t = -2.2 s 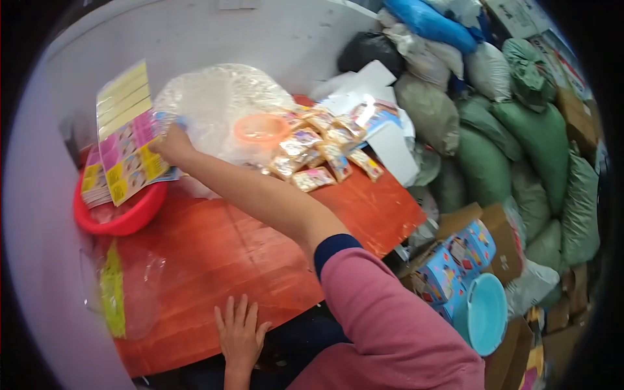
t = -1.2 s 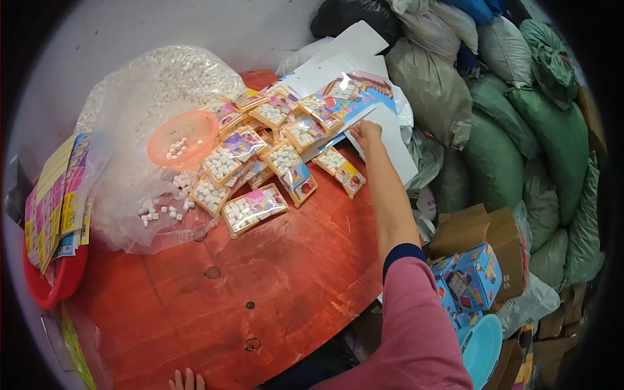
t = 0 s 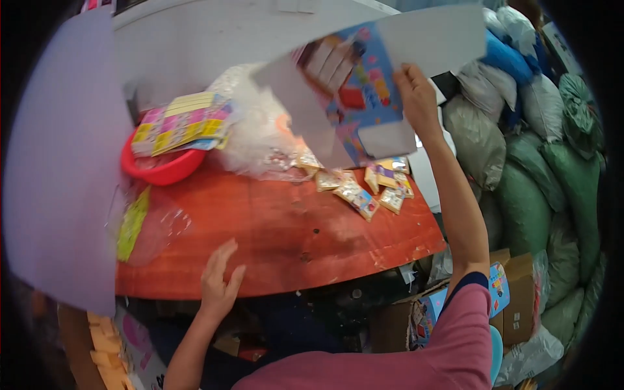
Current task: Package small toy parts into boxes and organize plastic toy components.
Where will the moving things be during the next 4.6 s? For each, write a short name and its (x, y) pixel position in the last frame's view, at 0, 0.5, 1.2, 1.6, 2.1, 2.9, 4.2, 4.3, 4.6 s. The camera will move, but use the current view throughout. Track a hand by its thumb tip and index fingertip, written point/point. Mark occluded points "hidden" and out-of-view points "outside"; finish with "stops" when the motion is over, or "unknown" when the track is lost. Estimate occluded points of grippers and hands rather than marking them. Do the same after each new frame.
blue and white cardboard display box: (351, 88) (221, 183) (225, 197) (197, 240) (216, 221) (221, 232) (232, 246) (233, 241) (244, 187)
left hand: (240, 267)/(233, 246) (173, 280)/(163, 272) (171, 291)/(167, 273) (159, 273)/(148, 264) (185, 171)/(187, 174) (182, 196)/(185, 193) (237, 234)/(237, 232) (232, 230)/(230, 230) (226, 243)/(226, 242)
right hand: (394, 71)/(394, 72) (239, 131)/(243, 129) (249, 151)/(246, 159) (239, 209)/(236, 192) (222, 181)/(177, 161) (219, 189)/(193, 175) (252, 185)/(250, 156) (268, 196)/(264, 170) (298, 126)/(302, 116)

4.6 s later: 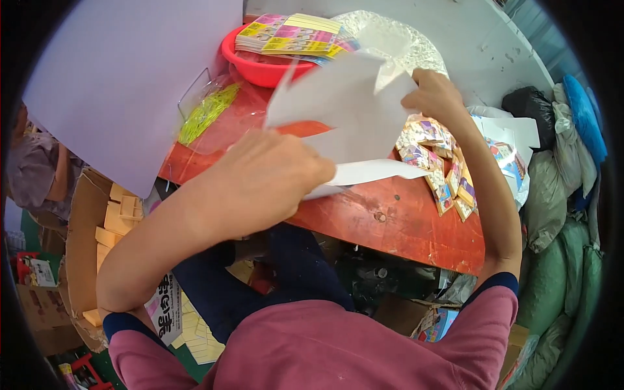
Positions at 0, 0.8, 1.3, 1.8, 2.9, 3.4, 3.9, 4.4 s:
blue and white cardboard display box: (336, 132) (336, 156) (334, 151) (349, 158) (333, 151) (332, 147) (334, 146) (334, 154)
left hand: (299, 181)/(300, 179) (304, 214)/(303, 211) (327, 172)/(301, 171) (322, 154)/(321, 128) (288, 172)/(301, 136) (312, 191)/(305, 157) (315, 203)/(306, 168) (317, 214)/(309, 180)
right hand: (410, 99)/(417, 91) (361, 180)/(357, 174) (351, 173)/(352, 173) (367, 172)/(368, 149) (336, 118)/(330, 120) (326, 130)/(339, 128) (446, 124)/(444, 109) (361, 143)/(371, 123)

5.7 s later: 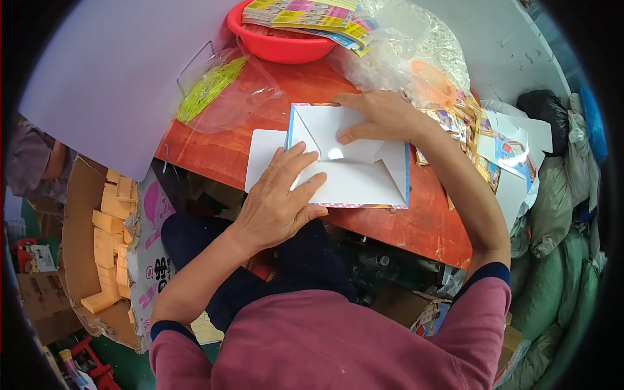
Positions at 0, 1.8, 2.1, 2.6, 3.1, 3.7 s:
blue and white cardboard display box: (348, 156) (284, 126) (289, 118) (293, 113) stops
candy pack with purple label: hidden (424, 141) (424, 141) (425, 147) (390, 158) (399, 143)
candy pack with purple label: hidden hidden hidden (422, 126) (432, 124) (392, 170)
left hand: (324, 213)/(318, 179) (318, 191)/(327, 170) (291, 183)/(308, 162) (334, 205)/(347, 182) (380, 154)/(381, 148) (395, 151)/(388, 143)
right hand: (342, 141)/(336, 103) (328, 146)/(336, 142) (313, 156)/(328, 144) (418, 148)/(434, 146) (434, 131)/(431, 112) (428, 179)/(444, 157)

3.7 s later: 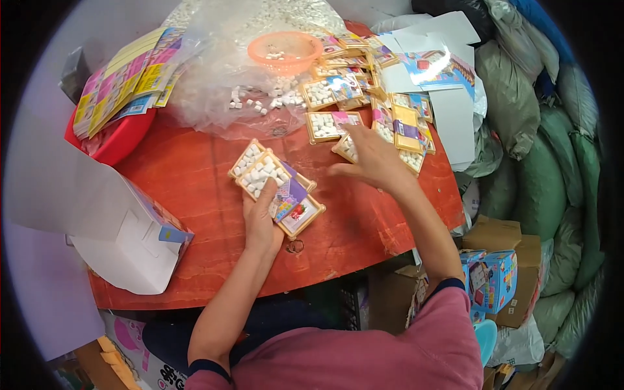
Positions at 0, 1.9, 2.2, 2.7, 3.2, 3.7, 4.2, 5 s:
candy pack with blue label: (351, 149) (283, 194) (274, 186) hidden hidden hidden hidden hidden
candy pack with purple label: (407, 129) (328, 142) (292, 177) (281, 201) (276, 197) hidden hidden hidden
candy pack with pink label: (383, 122) (383, 122) (383, 122) (383, 122) (384, 140) (267, 221) (294, 268) (283, 267)
left hand: (268, 177)/(262, 165) (285, 190)/(272, 177) (290, 189)/(269, 176) (271, 195)/(271, 178) (265, 195)/(263, 180) (262, 207)/(255, 180) (296, 274)/(253, 202) (283, 288)/(218, 243)
right hand: (331, 177)/(342, 133) (341, 152)/(342, 149) (306, 190)/(309, 171) (355, 138)/(369, 123) (380, 147)/(396, 133) (281, 234)/(293, 183) (294, 276)/(284, 202) (284, 267)/(273, 231)

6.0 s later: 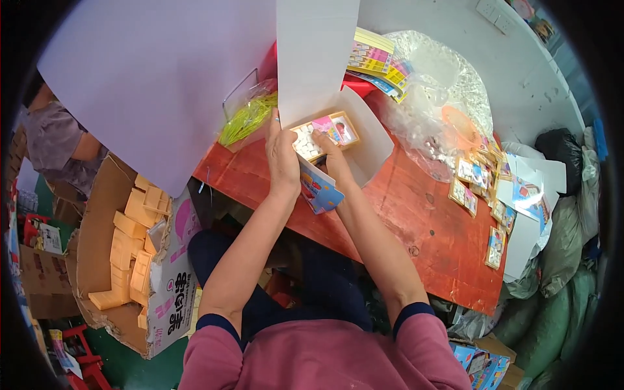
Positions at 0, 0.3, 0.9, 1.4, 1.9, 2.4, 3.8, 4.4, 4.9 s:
candy pack with pink label: (463, 197) (463, 197) (463, 197) (456, 199) (439, 208) (448, 218) (454, 233) (451, 232) hidden
candy pack with blue label: (472, 173) (472, 173) (472, 173) (472, 173) (470, 178) (445, 217) (448, 253) (443, 252) (432, 251)
candy pack with blue label: (495, 248) (495, 248) (495, 248) (495, 248) (495, 248) (496, 237) (454, 224) (453, 221) (444, 215)
candy pack with blue label: (503, 214) (503, 214) (503, 214) (503, 214) (503, 214) (503, 214) (494, 216) (485, 219) (463, 222)
left hand: (289, 130)/(283, 108) (292, 135)/(282, 110) (292, 129)/(259, 112) (434, 213)/(428, 210) (434, 193)/(432, 187) (445, 206)/(435, 194) (442, 218)/(444, 216) (439, 215)/(441, 208) (430, 207)/(426, 198)
right hand: (317, 131)/(310, 131) (314, 131)/(308, 141) (352, 179)/(353, 183) (449, 206)/(458, 193) (465, 183)/(469, 164) (479, 238)/(498, 236) (488, 227)/(499, 215) (477, 226)/(483, 217) (460, 220)/(452, 213)

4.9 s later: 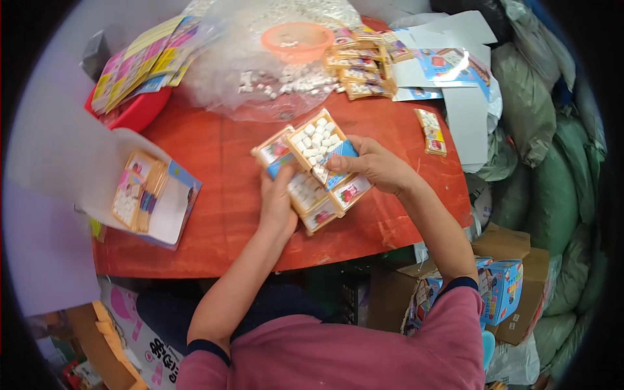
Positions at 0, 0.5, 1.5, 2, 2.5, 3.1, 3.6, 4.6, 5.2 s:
candy pack with blue label: (291, 171) (265, 173) (266, 202) (248, 201) (248, 201) (248, 201) (248, 201) (248, 201) hidden
candy pack with blue label: (331, 160) (303, 172) (286, 161) (291, 170) (216, 226) (206, 233) (200, 234) (202, 231) (256, 189)
left hand: (288, 160)/(287, 149) (277, 159)/(286, 151) (253, 153)/(251, 149) (254, 166)/(213, 149) (227, 191)/(235, 195) (220, 202)/(225, 209) (214, 201)/(227, 209) (217, 193)/(229, 205) (249, 177)/(246, 171)
right hand: (327, 158)/(321, 151) (297, 174)/(301, 162) (305, 154)/(297, 154) (305, 169)/(304, 162) (246, 237)/(240, 221) (224, 248)/(233, 248) (219, 253)/(230, 248) (231, 246)/(234, 243) (302, 163)/(300, 168)

